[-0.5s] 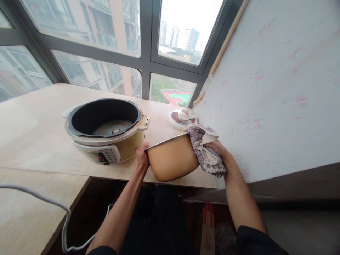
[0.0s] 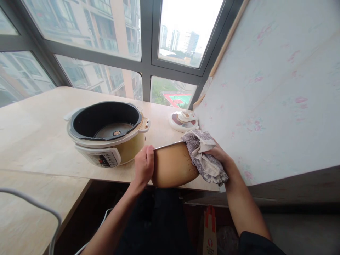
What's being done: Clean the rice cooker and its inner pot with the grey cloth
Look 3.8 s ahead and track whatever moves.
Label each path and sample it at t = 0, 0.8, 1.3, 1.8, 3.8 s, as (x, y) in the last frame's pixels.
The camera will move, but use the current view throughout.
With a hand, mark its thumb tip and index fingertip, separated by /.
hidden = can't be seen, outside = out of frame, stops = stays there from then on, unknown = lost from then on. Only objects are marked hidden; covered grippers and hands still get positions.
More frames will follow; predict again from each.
golden inner pot with black interior: (175, 164) (172, 166) (176, 165) (180, 167) (175, 144)
grey patterned cloth: (205, 156) (203, 163) (209, 160) (213, 158) (188, 172)
left hand: (151, 145)/(152, 157) (152, 144)/(147, 158) (147, 149)/(146, 159) (150, 145)/(156, 156) (151, 146)/(150, 150)

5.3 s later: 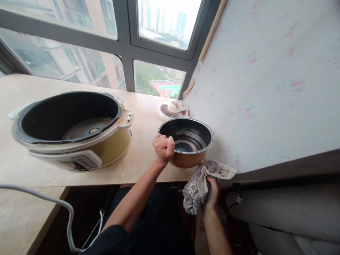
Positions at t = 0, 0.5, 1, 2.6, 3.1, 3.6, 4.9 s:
golden inner pot with black interior: (186, 142) (190, 140) (191, 137) (167, 133) stops
grey patterned cloth: (202, 184) (199, 175) (197, 170) (197, 165) hidden hidden (66, 139)
white and gold rice cooker: (72, 130) (72, 130) (72, 130) (72, 130) (72, 130) (72, 130) (87, 131)
left hand: (174, 136)/(168, 153) (183, 139)/(175, 151) (183, 137)/(177, 148) (114, 160)/(120, 158) outside (8, 125)/(6, 121) (25, 102)/(37, 110)
right hand: (208, 176)/(205, 172) (204, 166)/(208, 165) (201, 162)/(207, 160) (194, 163)/(209, 161) unknown

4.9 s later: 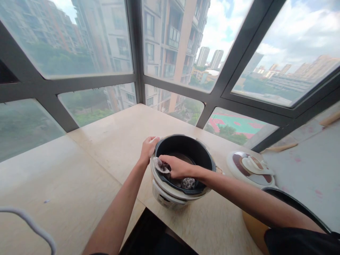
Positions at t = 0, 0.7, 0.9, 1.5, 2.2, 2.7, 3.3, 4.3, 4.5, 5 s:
grey patterned cloth: (171, 174) (189, 169) (187, 166) (186, 166) (176, 159) (183, 161) (190, 147) (178, 152) (170, 156) (170, 158)
right hand: (167, 174)/(161, 168) (191, 178)/(184, 180) (188, 165)/(185, 167) (178, 170)/(186, 155) (167, 171)/(159, 166) (177, 188)/(177, 190) (189, 166)/(192, 170) (168, 154)/(168, 154) (171, 157)/(167, 152) (170, 147)/(168, 140)

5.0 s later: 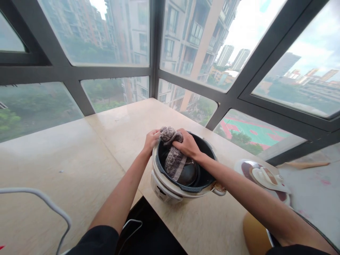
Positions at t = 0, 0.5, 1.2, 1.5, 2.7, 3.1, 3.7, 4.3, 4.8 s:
grey patterned cloth: (173, 152) (173, 158) (181, 159) (179, 154) (205, 170) (195, 176) (161, 159) (173, 162) (181, 162)
right hand: (174, 142)/(173, 135) (170, 159)/(157, 142) (164, 147)/(157, 151) (168, 141)/(157, 141) (208, 152)/(201, 142) (195, 161)/(187, 148) (162, 146)/(160, 131) (168, 154)/(168, 144) (183, 150)/(181, 145)

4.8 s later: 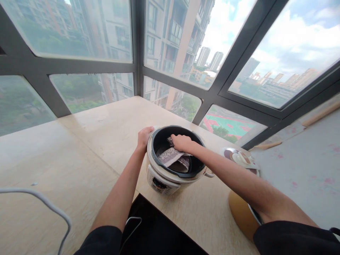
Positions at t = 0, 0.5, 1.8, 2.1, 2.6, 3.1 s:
grey patterned cloth: (174, 156) (200, 152) (234, 192) (235, 203) (207, 242) (224, 250)
right hand: (175, 144)/(172, 140) (195, 132)/(193, 134) (226, 162)/(218, 157) (220, 168)/(216, 169) (199, 191)/(197, 194) (220, 202)/(207, 186)

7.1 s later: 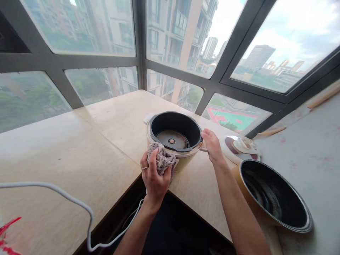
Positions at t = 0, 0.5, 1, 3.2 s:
grey patterned cloth: (162, 159) (153, 161) (149, 164) (148, 159)
white and gold rice cooker: (175, 141) (176, 141) (177, 141) (181, 144)
left hand: (169, 161)/(158, 149) (149, 143)/(141, 137) (147, 146)/(142, 138) (143, 147)/(139, 142)

